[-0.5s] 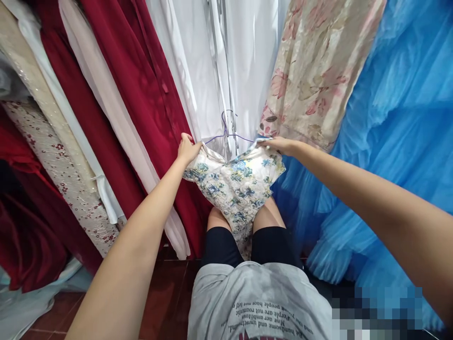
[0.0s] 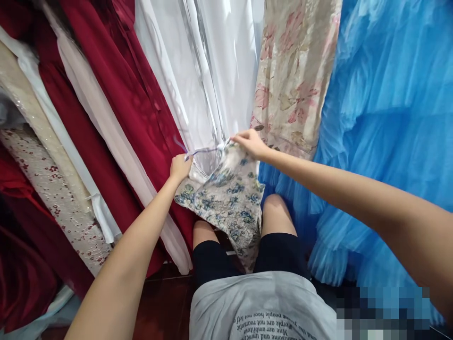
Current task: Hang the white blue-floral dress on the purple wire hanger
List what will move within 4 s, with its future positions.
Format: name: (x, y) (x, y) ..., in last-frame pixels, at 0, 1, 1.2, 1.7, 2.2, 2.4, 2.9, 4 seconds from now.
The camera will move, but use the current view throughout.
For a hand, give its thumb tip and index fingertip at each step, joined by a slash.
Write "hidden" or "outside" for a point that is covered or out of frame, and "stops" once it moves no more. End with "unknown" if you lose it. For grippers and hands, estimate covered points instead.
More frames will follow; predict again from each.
white blue-floral dress: (228, 196) (234, 196) (232, 193) (234, 193) (235, 189) (235, 190) (233, 197) (240, 196)
purple wire hanger: (216, 153) (232, 151) (222, 145) (225, 157) stops
left hand: (194, 155)/(190, 163) (197, 168)/(208, 172) (197, 180)/(208, 181) (219, 209)/(214, 205) (243, 220)/(238, 218) (245, 219)/(243, 222) (242, 223)/(239, 227) (230, 184)/(232, 178)
right hand: (230, 138)/(238, 147) (255, 167)/(260, 140) (244, 163)/(247, 135) (243, 206)/(235, 195) (243, 215)/(242, 213) (244, 212)/(244, 210) (240, 182)/(241, 183) (235, 151)/(233, 147)

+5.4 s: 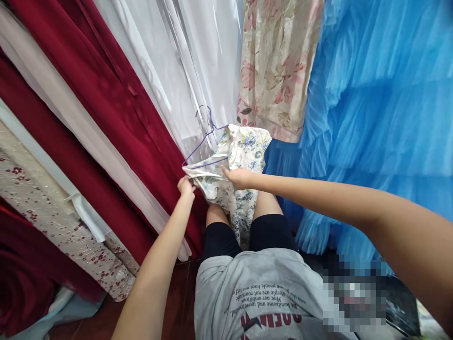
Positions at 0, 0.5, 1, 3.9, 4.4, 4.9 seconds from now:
white blue-floral dress: (235, 175) (246, 199) (246, 208) hidden hidden (212, 192)
left hand: (190, 174)/(190, 178) (234, 175)/(235, 177) (235, 191)/(240, 198) unknown
right hand: (234, 188)/(218, 169) (257, 197)/(257, 197) (236, 179)/(235, 180) (227, 284)/(184, 238) (225, 212)/(219, 209) (216, 192)/(223, 194)

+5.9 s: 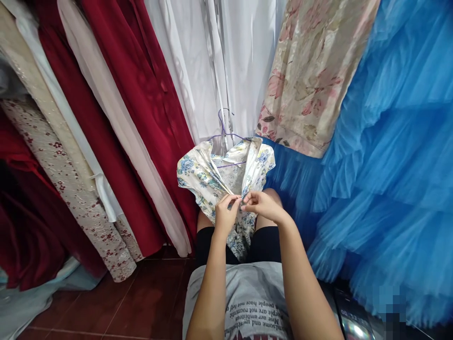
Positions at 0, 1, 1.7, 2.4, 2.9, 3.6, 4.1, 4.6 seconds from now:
white blue-floral dress: (230, 189) (234, 185) (233, 187) (239, 187) (232, 192) (237, 221) (246, 218) (262, 217)
left hand: (240, 200)/(242, 199) (231, 144)/(233, 145) (228, 160)/(232, 160) (227, 178)/(226, 169) (201, 170)/(202, 169) (235, 191)/(227, 194) (246, 211)/(248, 209) (255, 193)/(251, 193)
right hand: (240, 209)/(244, 204) (244, 176)/(244, 174) (229, 145)/(231, 149) (271, 130)/(273, 133) (276, 163)/(277, 165) (229, 211)/(229, 203) (259, 181)/(251, 183) (273, 189)/(260, 198)

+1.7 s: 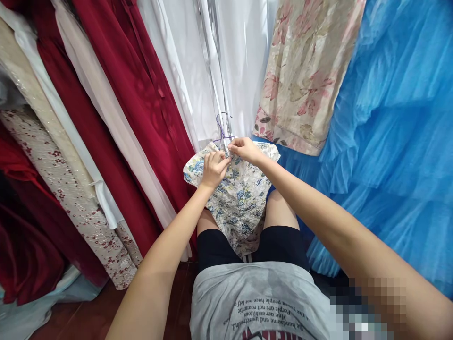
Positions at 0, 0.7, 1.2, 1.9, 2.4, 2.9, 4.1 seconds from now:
white blue-floral dress: (235, 189) (240, 188) (233, 194) (240, 222) (250, 218) (265, 217) (250, 205)
left hand: (229, 162)/(232, 162) (228, 180)/(227, 172) (202, 173)/(203, 172) (237, 193)/(229, 195) (249, 211)/(251, 209) (257, 193)/(253, 193) (224, 199)/(216, 207)
right hand: (229, 148)/(231, 152) (269, 132)/(271, 134) (275, 163)/(276, 165) (232, 212)/(231, 204) (260, 181)/(253, 184) (274, 189)/(262, 198) (284, 159)/(285, 163)

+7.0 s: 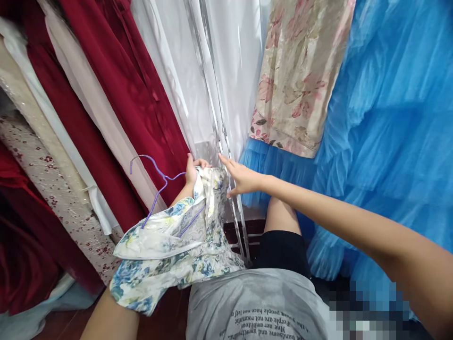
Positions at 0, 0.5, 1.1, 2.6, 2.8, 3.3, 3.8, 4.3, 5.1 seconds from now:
white blue-floral dress: (180, 244) (233, 193) (229, 191) (229, 184) (230, 181) (244, 177) (236, 176) (226, 169) (229, 168)
purple wire hanger: (170, 203) (240, 151) (226, 143) (225, 137) stops
left hand: (192, 151)/(204, 168) (196, 165)/(211, 171) (210, 189)/(211, 184) (228, 204)/(225, 196) (240, 206)/(246, 203) (255, 201)/(260, 194) (231, 130)/(232, 133) (229, 142)/(232, 139) (233, 156)/(236, 156)
right hand: (225, 198)/(215, 157) (272, 163)/(280, 153) (257, 153)/(268, 142) (242, 201)/(240, 213) (240, 202)/(243, 216) (255, 206)/(257, 207) (251, 218)/(260, 224) (244, 152)/(240, 143) (237, 148)/(240, 157)

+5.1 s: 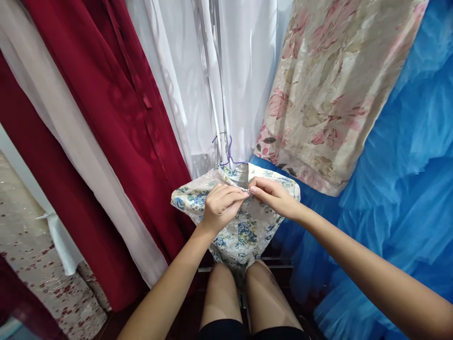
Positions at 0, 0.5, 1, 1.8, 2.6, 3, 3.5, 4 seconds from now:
white blue-floral dress: (239, 215) (240, 223) (242, 222) (248, 221) (232, 233) (241, 257) (254, 287) (278, 318)
left hand: (244, 198)/(249, 199) (244, 200)/(248, 203) (250, 244)/(251, 247) (193, 192)/(196, 188) unknown
right hand: (250, 188)/(253, 198) (246, 181)/(250, 192) (284, 160)/(286, 175) (310, 181)/(315, 176) (287, 207)/(281, 196) (273, 244)/(268, 232) (259, 271)/(252, 261) (308, 273)/(318, 274)

